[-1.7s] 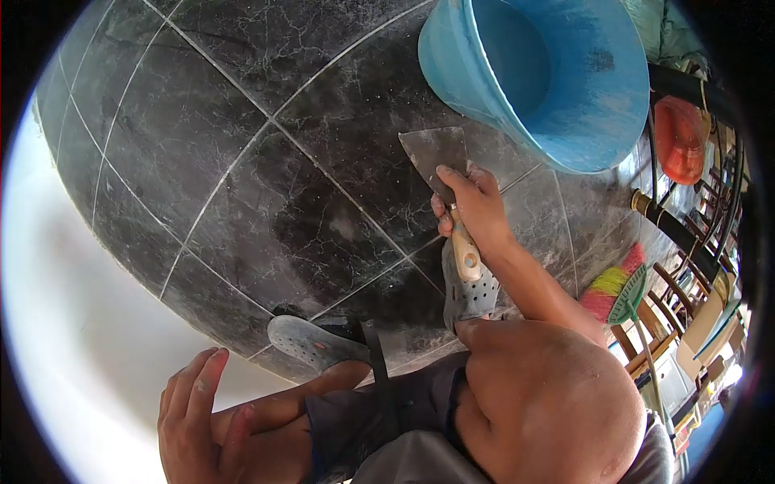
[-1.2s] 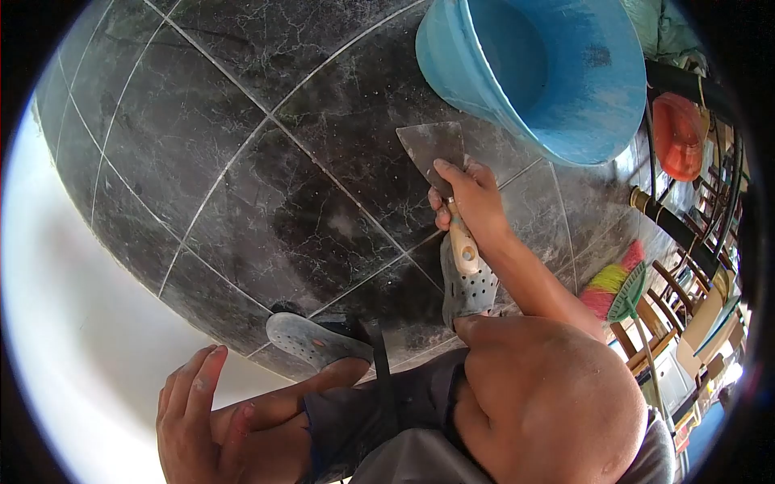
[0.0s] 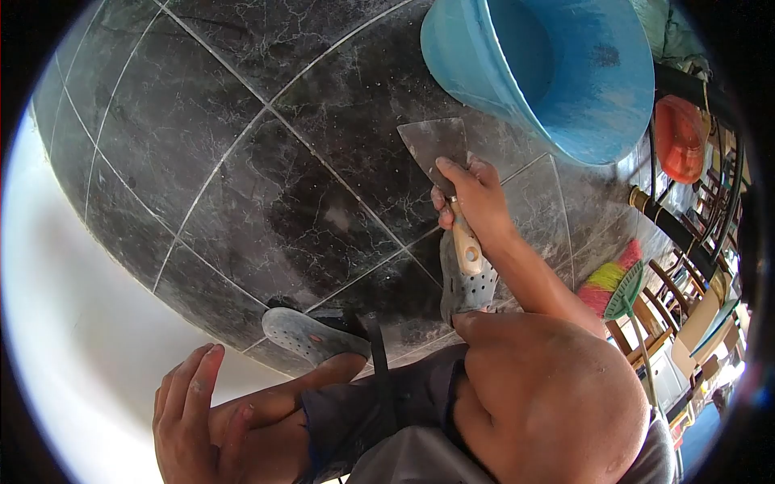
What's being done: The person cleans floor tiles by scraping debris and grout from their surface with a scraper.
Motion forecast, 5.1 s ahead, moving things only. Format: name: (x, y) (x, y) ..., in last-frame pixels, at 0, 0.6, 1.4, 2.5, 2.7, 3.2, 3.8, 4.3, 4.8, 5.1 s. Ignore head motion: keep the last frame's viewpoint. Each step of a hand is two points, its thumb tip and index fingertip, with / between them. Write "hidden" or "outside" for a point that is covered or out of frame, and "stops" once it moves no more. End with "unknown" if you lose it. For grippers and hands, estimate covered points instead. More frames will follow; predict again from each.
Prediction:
metal scraper with wooden handle: (446, 179) (443, 200) (444, 218) (408, 225) (406, 224) (413, 229) (420, 212) (421, 200) (437, 198) (439, 190)
left hand: outside/(211, 357) outside/(213, 358) outside/(214, 402) outside/(231, 435) outside/(228, 438) outside/(217, 431) (254, 464)/(220, 423) (259, 463)/(223, 418) (253, 460)/(217, 415) outside/(215, 422)
right hand: (440, 158)/(440, 168) (436, 184)/(437, 193) (439, 203)/(435, 208) (396, 213)/(394, 216) (397, 214)/(394, 218) (402, 217)/(399, 222) (409, 198)/(409, 204) (411, 185)/(411, 190) (432, 179)/(430, 188) (434, 172)/(433, 180)

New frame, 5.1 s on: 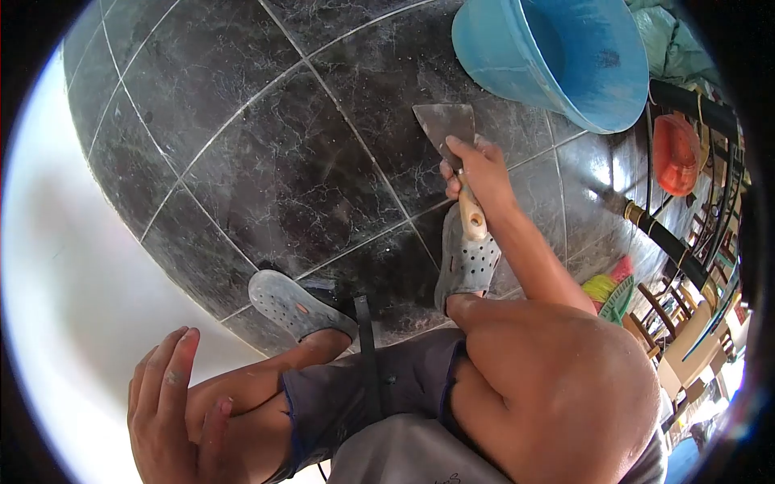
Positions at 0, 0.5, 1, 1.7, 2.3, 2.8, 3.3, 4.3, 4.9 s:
metal scraper with wooden handle: (454, 156) (473, 151) (514, 148) (522, 117) (492, 131) (476, 117) (476, 128) (451, 117) (448, 109)
left hand: outside/(182, 343) outside/(183, 334) outside/(192, 323) outside/(201, 317) (278, 438)/(188, 295) outside/(177, 275) outside/(172, 306) (250, 447)/(186, 359) (212, 391)/(179, 313)
right hand: (452, 138)/(449, 147) (472, 133)/(469, 141) (516, 129)/(516, 136) (522, 97)/(519, 104) (490, 109)/(489, 119) (470, 102)/(464, 110) (470, 103)/(467, 115) (442, 104)/(439, 114) (438, 90)/(438, 100)

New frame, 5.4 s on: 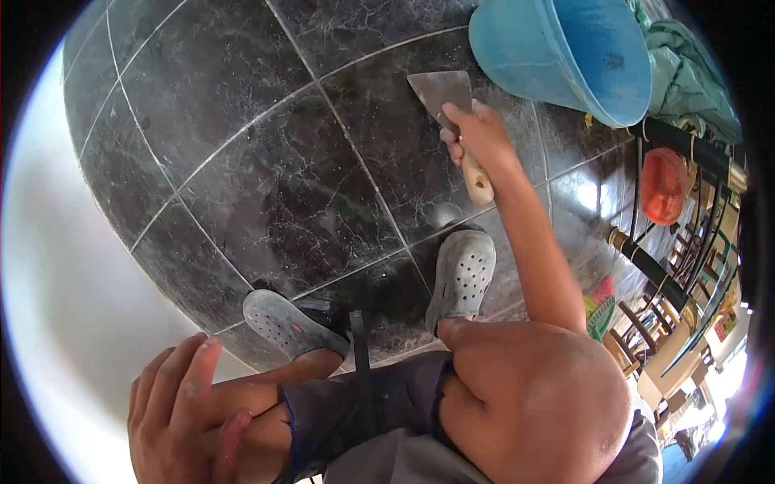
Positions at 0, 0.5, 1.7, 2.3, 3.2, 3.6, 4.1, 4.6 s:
metal scraper with wooden handle: (453, 122) (472, 150) (465, 194) (477, 208) (520, 187) (511, 180) stops
left hand: (245, 422)/(204, 348) (258, 468)/(193, 349) (275, 468)/(217, 381) (261, 444)/(220, 379) outside/(244, 385) outside/(233, 379) (270, 446)/(227, 383) outside/(232, 378)
right hand: (449, 116)/(446, 120) (465, 134)/(464, 144) (459, 181)/(459, 186) (473, 194)/(471, 201) (520, 170)/(513, 172) (507, 180)/(513, 172) (498, 184)/(506, 178) (502, 188)/(508, 185)

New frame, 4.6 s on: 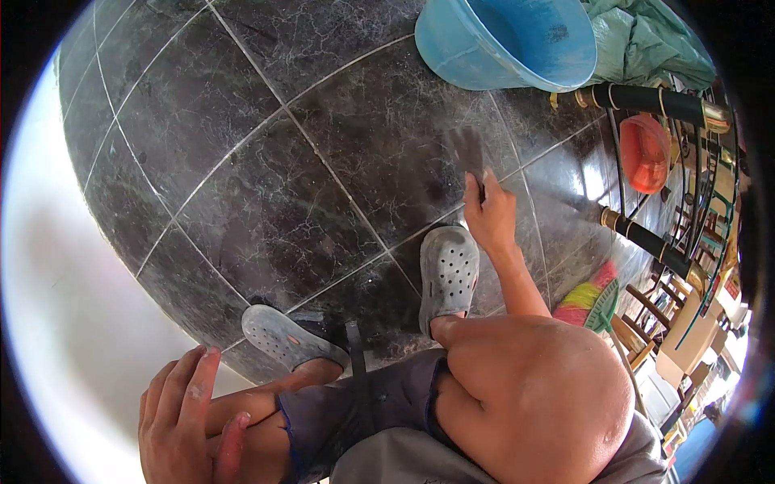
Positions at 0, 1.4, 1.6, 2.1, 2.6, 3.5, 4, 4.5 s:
metal scraper with wooden handle: (473, 172) (482, 197) (483, 195) (481, 191) (486, 201) (483, 192) (481, 186) (501, 197)
left hand: outside/(205, 353) outside/(200, 347) outside/(197, 345) outside/(188, 318) outside/(193, 315) (210, 390)/(193, 317) outside/(189, 295) outside/(188, 292)
right hand: (468, 179)/(475, 176) (478, 197)/(485, 198) (478, 195)/(485, 194) (476, 190)/(483, 190) (480, 195)/(489, 200) (477, 191)/(484, 193) (476, 185)/(483, 187) (497, 191)/(502, 195)

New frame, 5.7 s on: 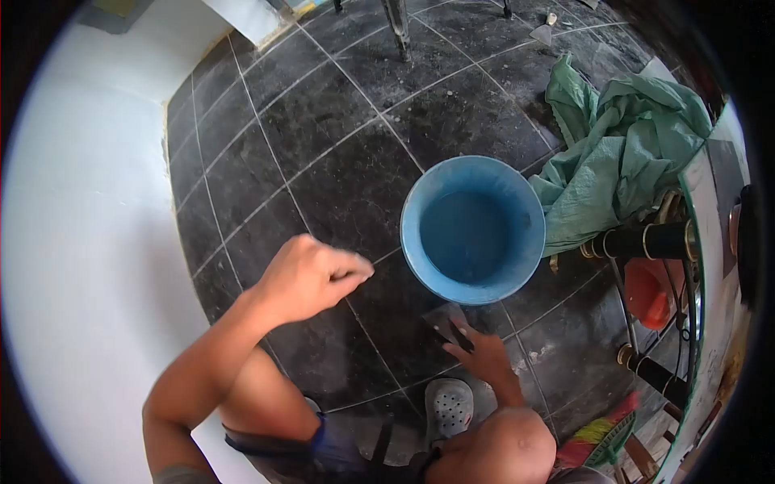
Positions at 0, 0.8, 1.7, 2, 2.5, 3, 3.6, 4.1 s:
metal scraper with wooden handle: (455, 332) (497, 324) (352, 73) (366, 135) (375, 139) (374, 132) (362, 134) (360, 140)
left hand: (362, 275)/(366, 268) (361, 224)/(362, 224) (343, 256)/(330, 252) (367, 266)/(360, 266) (355, 225)/(343, 233) (369, 129)/(371, 143) (358, 137)/(360, 146) (355, 138)/(359, 146)
right hand: (447, 349)/(456, 321) (487, 362)/(485, 308) (342, 89)/(364, 83) (357, 139)/(372, 134) (367, 147)/(379, 141) (364, 144)/(374, 142) (350, 146)/(358, 148) (353, 153)/(359, 152)

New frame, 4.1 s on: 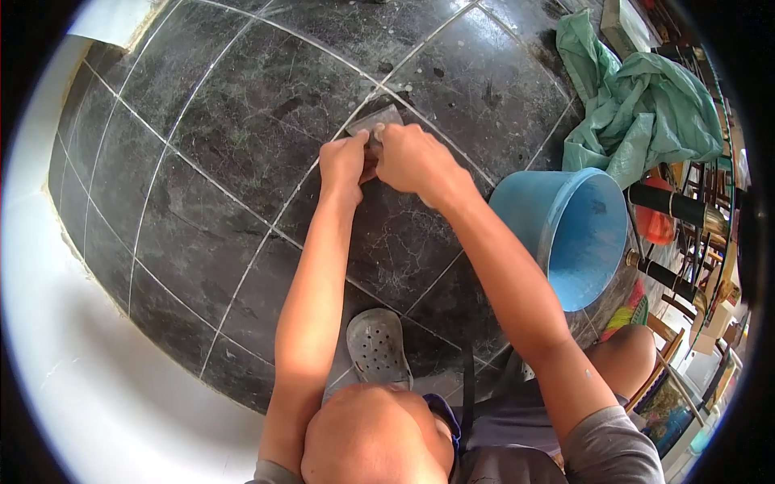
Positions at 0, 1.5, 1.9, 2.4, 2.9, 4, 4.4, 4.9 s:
metal scraper with wooden handle: (380, 134) (380, 136) (378, 130) (380, 132) (384, 144) (338, 238) (333, 242) (331, 243)
left hand: (365, 131)/(373, 140) (365, 124)/(373, 134) (364, 119)/(371, 130) (365, 122)/(373, 134) (369, 134)/(377, 148) (321, 208)/(327, 210) (315, 212)/(322, 213) (313, 213)/(320, 213)
right hand: (387, 161)/(388, 154) (381, 146)/(387, 145) (379, 140)/(386, 144) (383, 145)/(379, 134) (390, 158)/(391, 148) (531, 203)/(530, 191) (533, 215)/(535, 227) (553, 99)/(526, 96)

